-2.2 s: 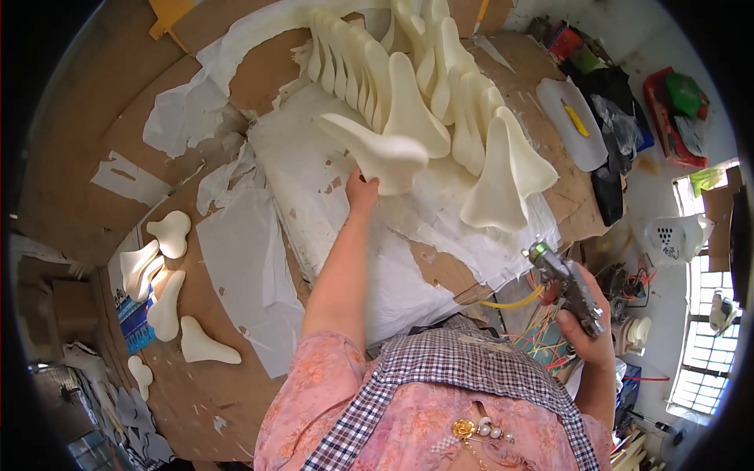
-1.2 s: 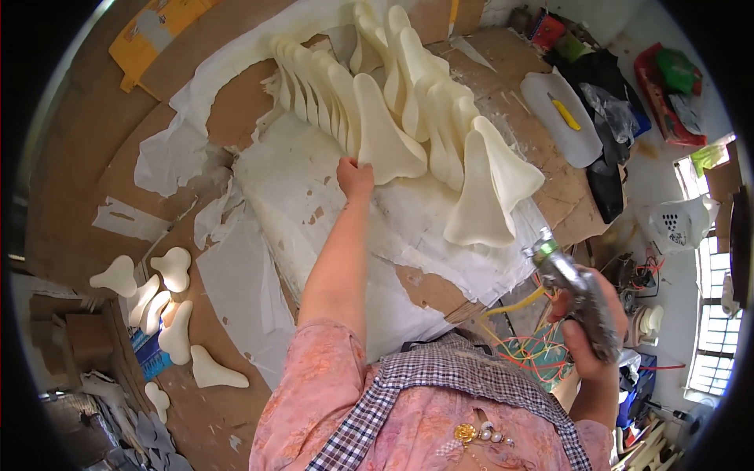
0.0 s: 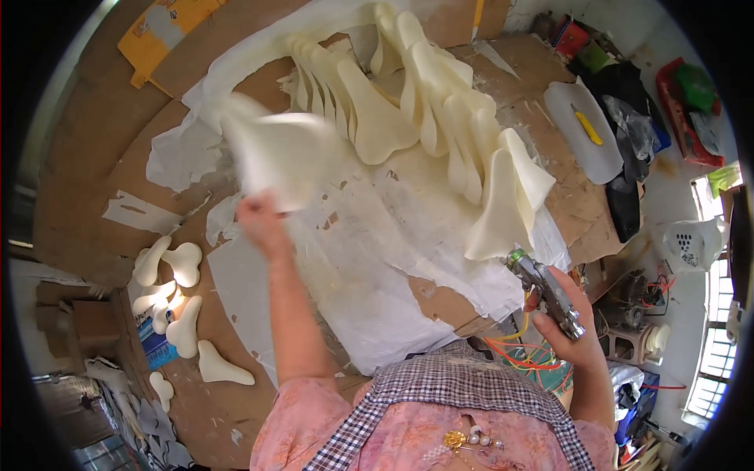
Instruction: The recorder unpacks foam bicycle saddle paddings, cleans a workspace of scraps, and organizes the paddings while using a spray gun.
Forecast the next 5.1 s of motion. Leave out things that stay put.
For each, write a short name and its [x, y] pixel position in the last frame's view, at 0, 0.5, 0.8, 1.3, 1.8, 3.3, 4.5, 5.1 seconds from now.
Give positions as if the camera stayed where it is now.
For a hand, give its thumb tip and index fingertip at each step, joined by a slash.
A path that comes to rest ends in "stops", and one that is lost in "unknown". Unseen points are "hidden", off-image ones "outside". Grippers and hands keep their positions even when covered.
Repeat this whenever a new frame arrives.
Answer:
metal spray gun: [548, 292] [551, 294] [539, 294] [574, 356] [617, 389] [664, 235] [662, 213] [652, 186]
cream foam saddle padding: [278, 153] [135, 269] hidden hidden hidden hidden hidden hidden
cream foam saddle padding: [377, 120] [372, 116] [350, 145] [144, 404] stops
cream foam saddle padding: [531, 179] [531, 179] [531, 179] [531, 179] [531, 179] [460, 206] hidden hidden
cream foam saddle padding: hidden hidden hidden hidden hidden [483, 175] [447, 159] [295, 256]
left hand: [266, 192]/[263, 194] [363, 150]/[351, 149] [332, 178]/[322, 183] [308, 239]/[295, 228] [461, 236]/[460, 214] [444, 232]/[434, 228] [451, 188]/[440, 191] [324, 286]/[320, 287]
right hand: [537, 316]/[546, 270] [539, 322]/[550, 273] [529, 321]/[533, 272] [565, 382]/[576, 340] [604, 410]/[619, 371] [664, 252]/[656, 221] [659, 238]/[648, 198] [649, 213]/[637, 172]

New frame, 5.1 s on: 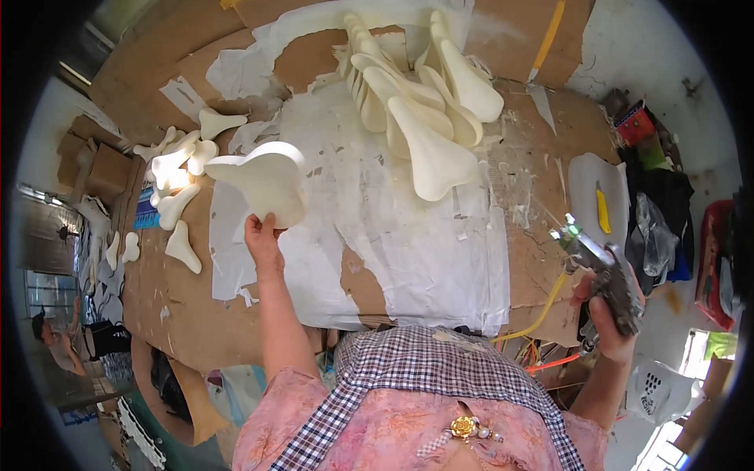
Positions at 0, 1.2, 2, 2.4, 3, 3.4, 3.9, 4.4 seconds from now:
metal spray gun: [606, 274] [416, 229] [359, 191] [355, 194] [478, 211] [529, 221] [528, 216] [538, 198]
cream foam saddle padding: [218, 122] [218, 122] [218, 126] [189, 142] [146, 272] stops
cream foam saddle padding: [434, 155] [434, 155] [434, 155] [434, 155] [434, 155] [407, 120] [205, 97] [205, 97]
left hand: [273, 211]/[271, 210] [221, 179]/[222, 182] [239, 119]/[236, 129] [174, 167]/[179, 164] [288, 147]/[288, 146] [398, 150]/[392, 145] [268, 162]/[270, 162] [395, 121]/[388, 123]
right hand: [585, 301]/[595, 252] [410, 250]/[409, 219] [356, 195]/[355, 196] [351, 200]/[352, 198] [460, 235]/[471, 191] [509, 250]/[520, 198] [517, 237]/[524, 201] [522, 224]/[531, 179]

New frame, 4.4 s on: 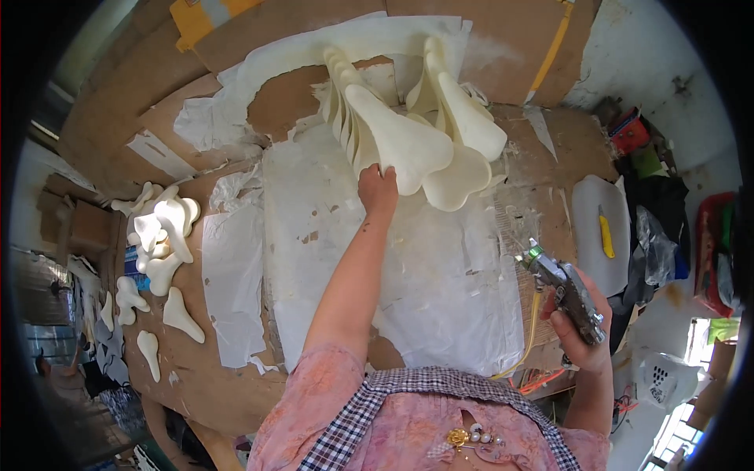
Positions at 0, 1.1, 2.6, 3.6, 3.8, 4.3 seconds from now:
metal spray gun: [568, 292] [585, 333] [633, 263] [549, 283] [524, 273] [572, 257]
cream foam saddle padding: [406, 144] [192, 215] stops
bunch of foam saddle paddings: hidden [383, 145] [398, 150] [116, 212] [112, 270] [112, 270]
cream foam saddle padding: hidden hidden hidden [359, 138] [359, 138] [364, 113]
left hand: [388, 171]/[380, 172] [426, 203]/[419, 191] [365, 175]/[341, 157] [144, 260]/[162, 236] [158, 258]/[172, 248] [358, 152]/[344, 145]
right hand: [552, 319]/[562, 271] [572, 354]/[582, 310] [628, 284]/[628, 243] [539, 305]/[539, 262] [519, 296]/[521, 252] [556, 277]/[563, 234]

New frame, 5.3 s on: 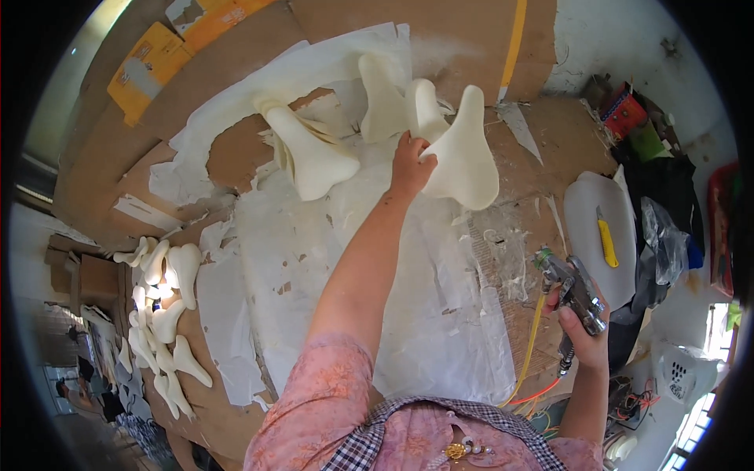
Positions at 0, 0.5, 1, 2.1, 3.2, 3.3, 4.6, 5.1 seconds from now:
metal spray gun: [575, 290] [590, 259] [547, 288] [492, 285] [514, 273] [491, 278] [477, 356] [475, 332]
bunch of foam saddle paddings: [459, 157] [110, 263] hidden hidden hidden hidden hidden hidden
cream foam saddle padding: [383, 106] [383, 106] [405, 111] hidden hidden hidden hidden hidden
bunch of foam saddle paddings: [313, 157] [313, 157] [313, 157] [264, 175] hidden hidden hidden hidden
cream foam saddle padding: hidden hidden hidden [285, 131] [296, 138] [287, 172] hidden hidden
cream foam saddle padding: hidden hidden hidden hidden [237, 257] [237, 257] [170, 293] hidden
cream foam saddle padding: hidden hidden hidden hidden hidden hidden [239, 355] [261, 347]
left hand: [428, 156]/[419, 144] [175, 229]/[169, 221] [376, 125]/[371, 119] [264, 221]/[262, 218] [279, 160]/[274, 159] [258, 188]/[258, 191] [177, 326]/[186, 317] [250, 366]/[246, 364]
right hand: [561, 314]/[567, 271] [566, 291]/[578, 235] [521, 309]/[528, 263] [467, 315]/[474, 268] [451, 319]/[462, 259] [441, 327]/[448, 266] [428, 407]/[430, 351] [462, 360]/[466, 327]

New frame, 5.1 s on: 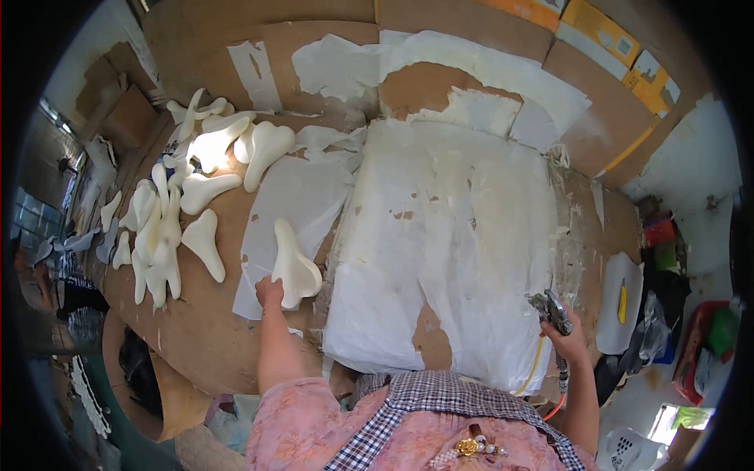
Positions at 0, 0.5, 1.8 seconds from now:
metal spray gun: [551, 311] [562, 316] [477, 250]
cream foam saddle padding: [269, 146] [269, 146] [213, 150]
cream foam saddle padding: [293, 268] [171, 254] [171, 245]
left hand: [276, 281]/[270, 277] [173, 251]/[165, 266] [210, 199]/[197, 205]
right hand: [543, 327]/[550, 303] [559, 302]/[570, 285] [354, 57]/[357, 54]

